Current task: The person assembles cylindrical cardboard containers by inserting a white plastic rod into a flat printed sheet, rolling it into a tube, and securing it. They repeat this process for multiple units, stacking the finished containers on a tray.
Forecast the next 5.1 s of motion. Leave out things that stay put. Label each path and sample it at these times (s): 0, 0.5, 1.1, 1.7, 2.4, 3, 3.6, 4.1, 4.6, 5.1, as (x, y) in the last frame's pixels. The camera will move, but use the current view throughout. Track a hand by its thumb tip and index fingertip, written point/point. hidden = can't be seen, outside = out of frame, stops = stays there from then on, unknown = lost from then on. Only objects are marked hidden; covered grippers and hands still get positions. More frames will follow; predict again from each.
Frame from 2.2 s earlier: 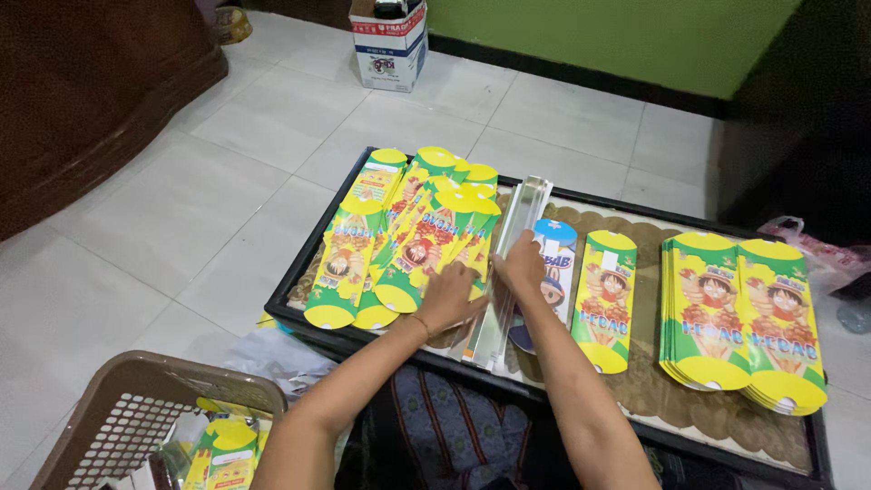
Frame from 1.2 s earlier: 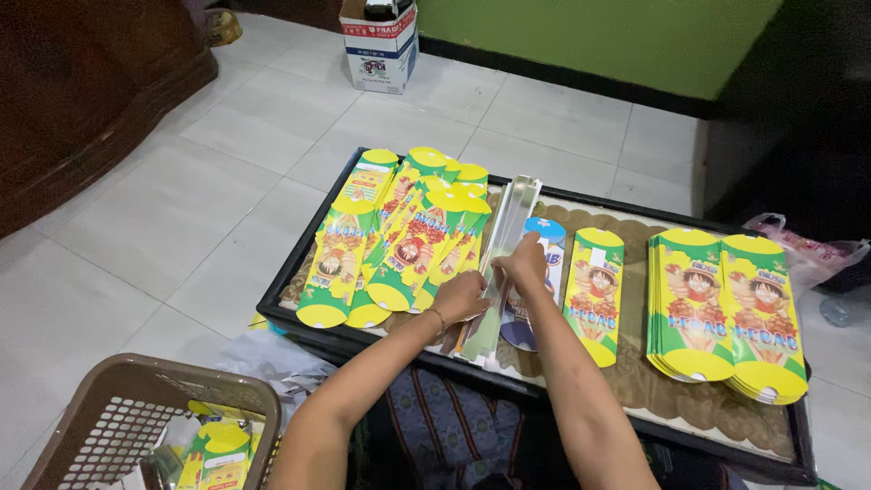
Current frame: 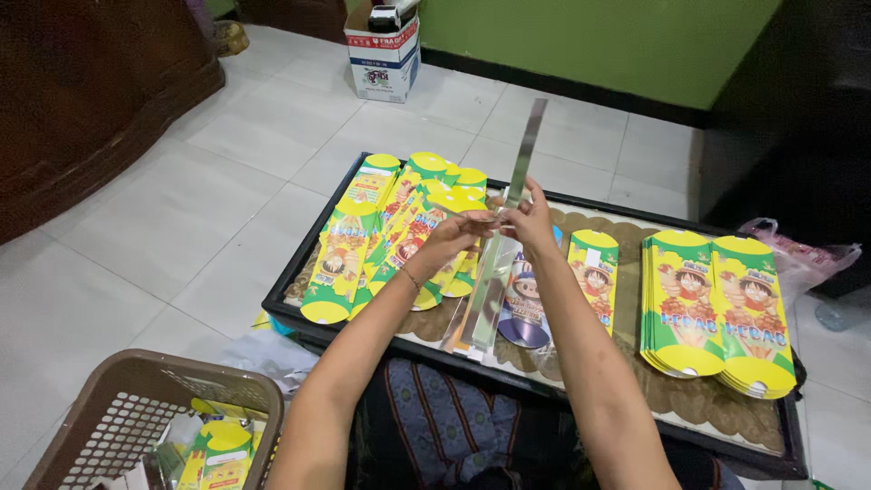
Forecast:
long white and silver strip: (509, 211) (464, 180) (480, 170) (485, 191) (484, 190) (485, 190) (481, 195) (481, 197) (483, 200) (491, 202)
left hand: (479, 235)/(491, 215) (461, 188)/(462, 186) (476, 185)/(476, 181) (488, 181)/(494, 187) (489, 182)/(499, 197) (502, 198)/(499, 199) (493, 193)/(495, 206) (493, 197)/(492, 211) (496, 200)/(496, 214) (498, 205)/(508, 222)
right hand: (503, 210)/(523, 176) (468, 226)/(469, 196) (493, 145)/(495, 136) (484, 153)/(484, 148) (486, 149)/(486, 132) (488, 149)/(492, 118) (489, 148)/(488, 125) (477, 150)/(493, 136) (484, 146)/(492, 139) (491, 146)/(496, 141)

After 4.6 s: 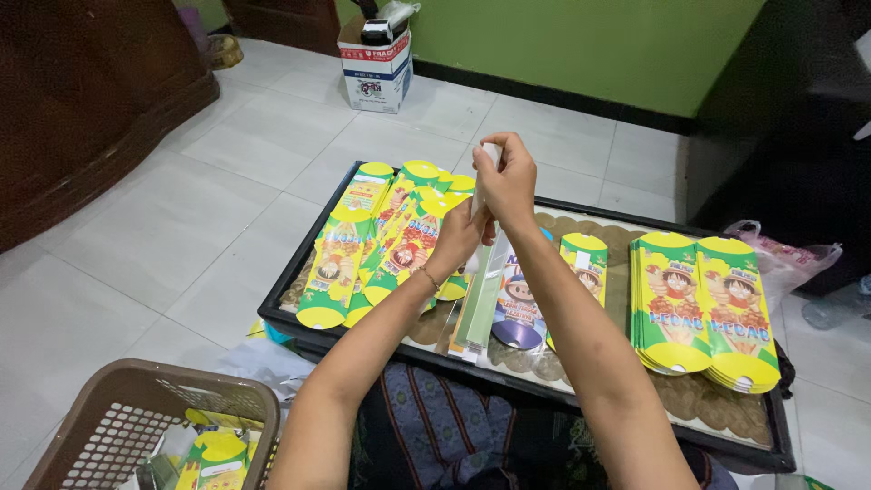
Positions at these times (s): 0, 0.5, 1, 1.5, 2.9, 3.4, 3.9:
long white and silver strip: (478, 204) (485, 206) (483, 205) (421, 149) (406, 145) (425, 190) (450, 214)
left hand: (490, 204)/(490, 218) (492, 209)/(502, 225) (489, 206)/(493, 229) (423, 140)/(434, 160) (403, 133)/(419, 150) (429, 183)/(442, 199) (418, 280)/(392, 273)
right hand: (477, 151)/(485, 144) (485, 151)/(489, 146) (485, 151)/(489, 143) (449, 189)/(449, 208) (435, 219)/(439, 214) (443, 192)/(441, 172) (443, 189)/(434, 189)

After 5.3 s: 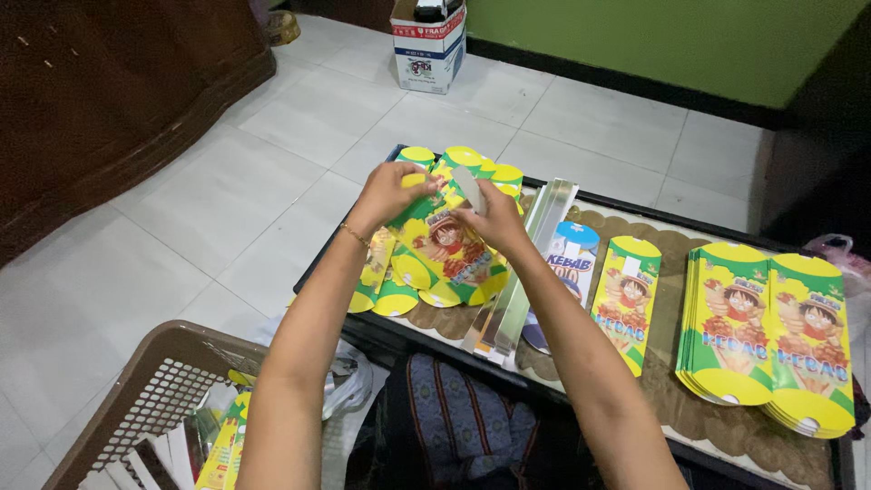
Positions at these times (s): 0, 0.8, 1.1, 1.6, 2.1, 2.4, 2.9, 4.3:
long white and silver strip: (470, 191) (510, 185) (490, 190) (496, 216) (501, 221) (494, 219) (470, 186) (473, 171)
yellow-green printed kebab sleeve: (446, 235) (465, 218) (459, 210) (461, 212) (466, 219) (462, 217) (447, 191) (457, 183)
left hand: (434, 189)/(429, 183) (448, 194)/(446, 192) (442, 188)/(437, 191) (449, 184)/(449, 185) (447, 185)/(454, 196) (437, 176)/(444, 190) (421, 147)/(421, 176) (436, 134)/(443, 144)
right hand: (455, 213)/(466, 187) (490, 182)/(503, 174) (464, 198)/(494, 175) (463, 201)/(474, 189) (469, 211)/(474, 199) (462, 202)/(489, 169) (459, 201)/(477, 166) (466, 182)/(481, 157)

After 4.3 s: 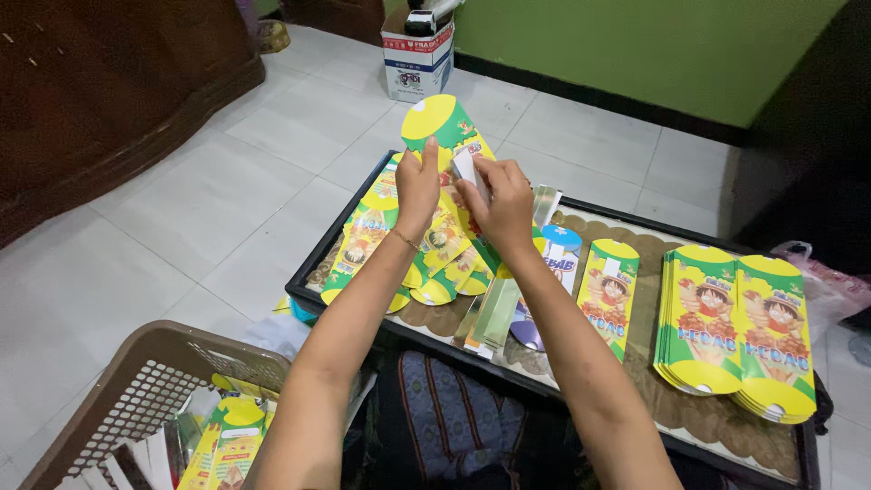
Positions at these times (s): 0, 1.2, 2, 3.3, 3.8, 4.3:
long white and silver strip: (468, 174) (493, 179) (499, 181) (495, 188) (502, 188) (484, 225)
yellow-green printed kebab sleeve: (453, 184) (459, 186) (463, 186) (465, 190) (468, 200) (469, 200)
left hand: (432, 139)/(438, 149) (439, 151)/(439, 177) (444, 153)/(451, 176) (459, 165)/(462, 164) (460, 172)/(465, 168) (469, 188)/(465, 170)
right hand: (461, 185)/(475, 161) (470, 180)/(489, 173) (475, 179)/(486, 178) (466, 184)/(475, 178) (477, 184)/(483, 183) (486, 181)/(506, 169)

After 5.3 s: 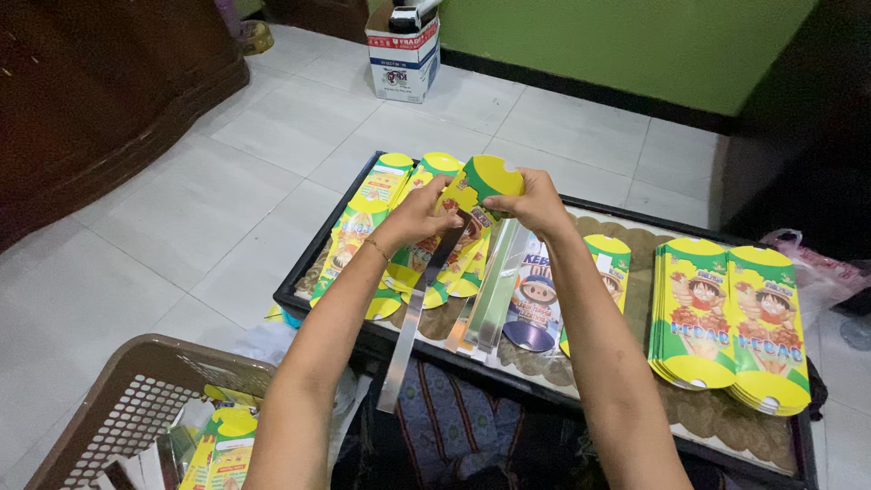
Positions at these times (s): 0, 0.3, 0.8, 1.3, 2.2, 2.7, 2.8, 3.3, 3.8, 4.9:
long white and silver strip: (423, 286) (435, 289) (428, 296) (435, 287) (451, 265) (471, 256) (471, 253) (474, 225) (483, 190) (450, 214)
yellow-green printed kebab sleeve: (452, 225) (452, 229) (456, 232) (453, 236) (461, 244) (466, 266) (464, 265) (461, 237) (453, 239) (441, 241)
left hand: (462, 224)/(458, 185) (465, 217)/(456, 197) (465, 229)/(464, 210) (462, 228)/(458, 216) (459, 226)/(468, 214) (465, 244)/(474, 241) (464, 241)/(470, 236) (445, 200)/(456, 201) (430, 186)/(478, 196) (447, 219)/(453, 204)
right hand: (486, 202)/(488, 185) (485, 205)/(487, 190) (494, 212)/(492, 199) (493, 217)/(488, 206) (527, 158)/(519, 139) (533, 157)/(541, 119) (531, 161)/(540, 119) (470, 220)/(460, 201) (471, 201)/(466, 198) (472, 214)/(487, 162)

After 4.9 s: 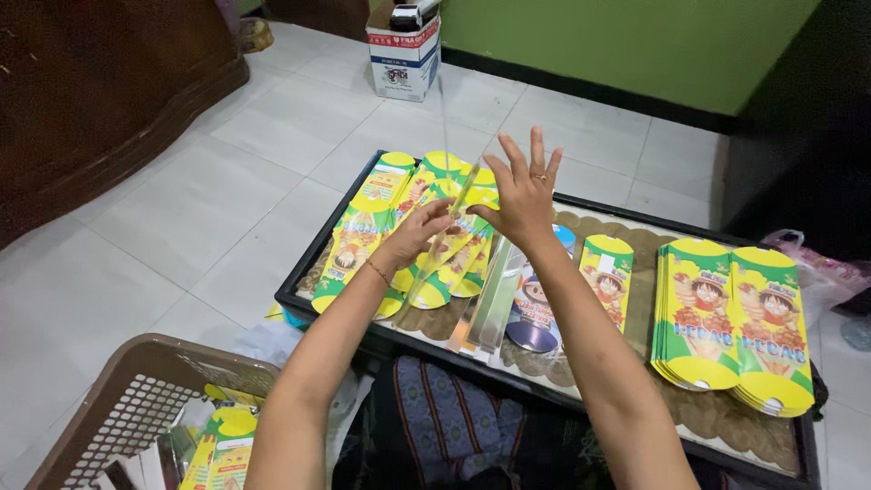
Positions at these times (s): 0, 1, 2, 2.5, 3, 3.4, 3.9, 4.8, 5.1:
long white and silver strip: (452, 214) (446, 206) (441, 216) (447, 228) (453, 233) (451, 226) (449, 224) (394, 198) (431, 215)
yellow-green printed kebab sleeve: (442, 241) (421, 240) (416, 244) (427, 248) (430, 247) (428, 246) (427, 245) (408, 228) (416, 253)
left hand: (449, 219)/(455, 203) (436, 247)/(448, 207) (426, 253)/(440, 212) (419, 276)/(437, 209) (414, 271)/(442, 210) (414, 270)/(441, 209) (413, 267)/(441, 210) (413, 232)/(428, 204) (407, 205)/(438, 201)
right hand: (473, 214)/(489, 162) (473, 218)/(486, 199) (465, 243)/(461, 216) (471, 278)/(455, 248) (459, 285)/(458, 257) (454, 286)/(443, 246) (452, 287)/(443, 254) (446, 243)/(450, 180) (440, 213)/(450, 197)

